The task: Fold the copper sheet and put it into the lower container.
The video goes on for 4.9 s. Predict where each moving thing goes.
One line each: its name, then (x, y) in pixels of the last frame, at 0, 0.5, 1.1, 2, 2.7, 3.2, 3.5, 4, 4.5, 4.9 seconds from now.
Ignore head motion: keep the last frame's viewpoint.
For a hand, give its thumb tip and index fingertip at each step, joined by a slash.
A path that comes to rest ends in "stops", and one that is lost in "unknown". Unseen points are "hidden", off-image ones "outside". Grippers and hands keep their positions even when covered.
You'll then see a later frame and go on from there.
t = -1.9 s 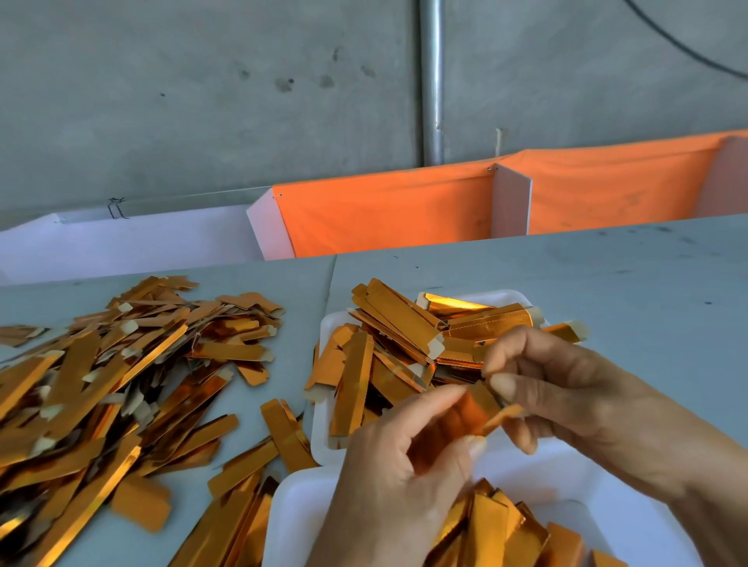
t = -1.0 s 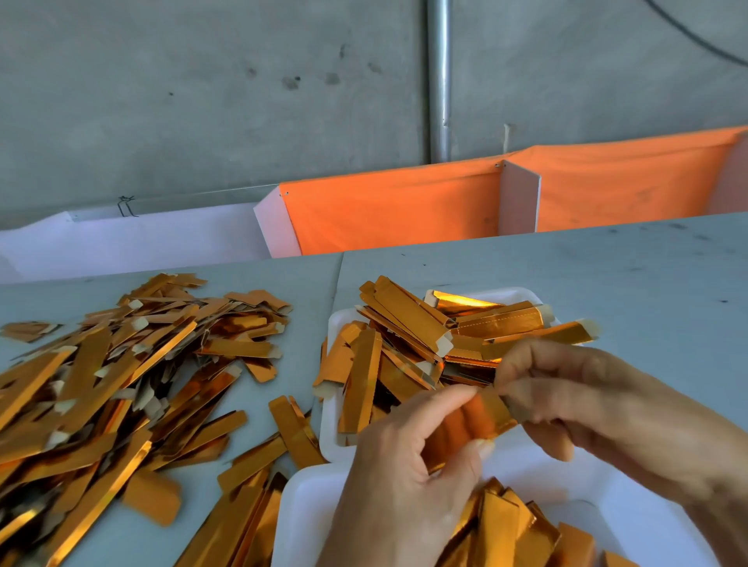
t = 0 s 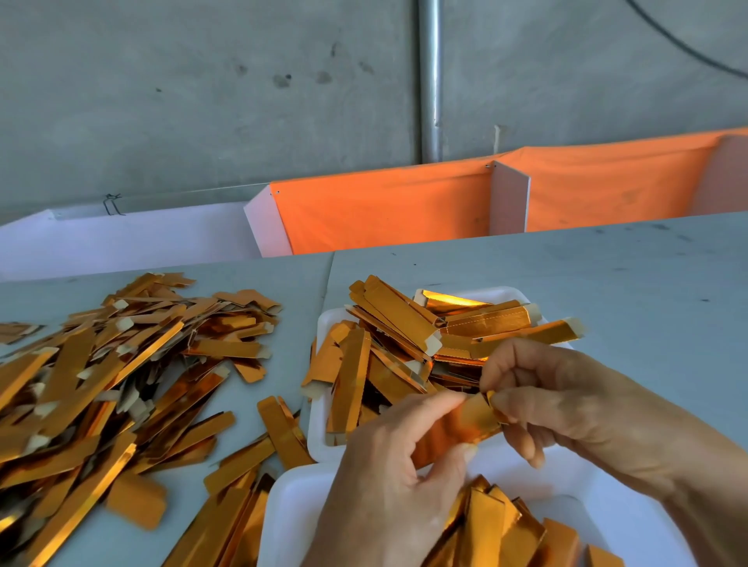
copper-colored foil carton sheet: (451, 430) (448, 426) (443, 425) (442, 421) (429, 430) (437, 445) (438, 439) (441, 429) (460, 389) (440, 407)
left hand: (481, 450)/(501, 401) (472, 439)/(486, 384) (464, 436)/(474, 398) (471, 437)/(467, 382) (472, 451)/(467, 396) (475, 453)/(487, 423) (467, 441)/(480, 407) (478, 444)/(485, 396) (467, 414)/(442, 316) (437, 408)/(436, 360)
right hand: (491, 409)/(484, 407) (480, 393)/(475, 388) (473, 416)/(478, 394) (497, 412)/(483, 400) (458, 416)/(467, 406) (466, 434)/(469, 408) (488, 420)/(476, 412) (488, 407)/(478, 419) (488, 440)/(469, 393) (432, 454)/(461, 426)

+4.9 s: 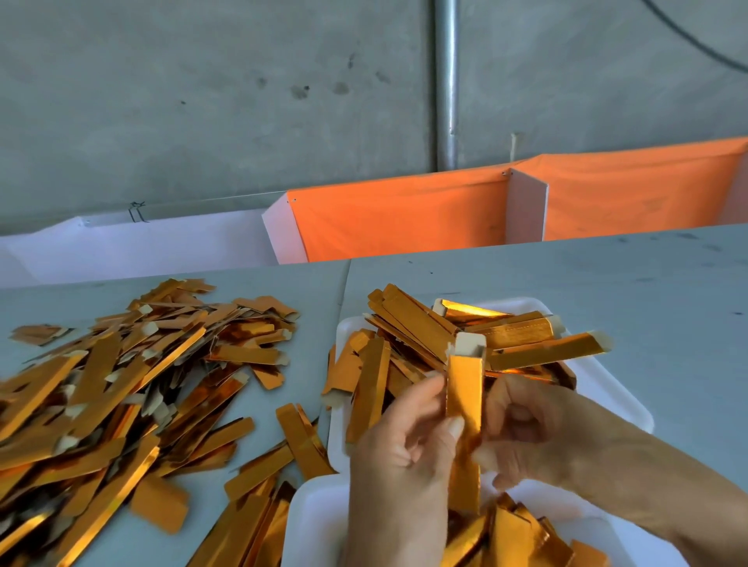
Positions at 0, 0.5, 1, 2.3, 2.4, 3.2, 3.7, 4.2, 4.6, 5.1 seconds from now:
copper-colored foil carton sheet: (465, 421) (475, 423) (482, 424) (482, 432) (479, 431) (485, 439) stops
left hand: (461, 422)/(461, 373) (450, 413)/(487, 377) (530, 460)/(521, 384) (522, 453)/(510, 381) (504, 456)/(493, 401) (524, 468)/(510, 423) (521, 466)/(506, 422) (528, 474)/(519, 431) (531, 464)/(516, 422) (531, 462)/(511, 420)
right hand: (458, 470)/(487, 442) (489, 400)/(493, 397) (537, 387)/(511, 393) (510, 403)/(513, 416) (531, 386)/(503, 399) (523, 425)/(515, 414) (503, 428)/(513, 412) (532, 411)/(508, 410) (537, 415)/(511, 412) (536, 420)/(520, 417)

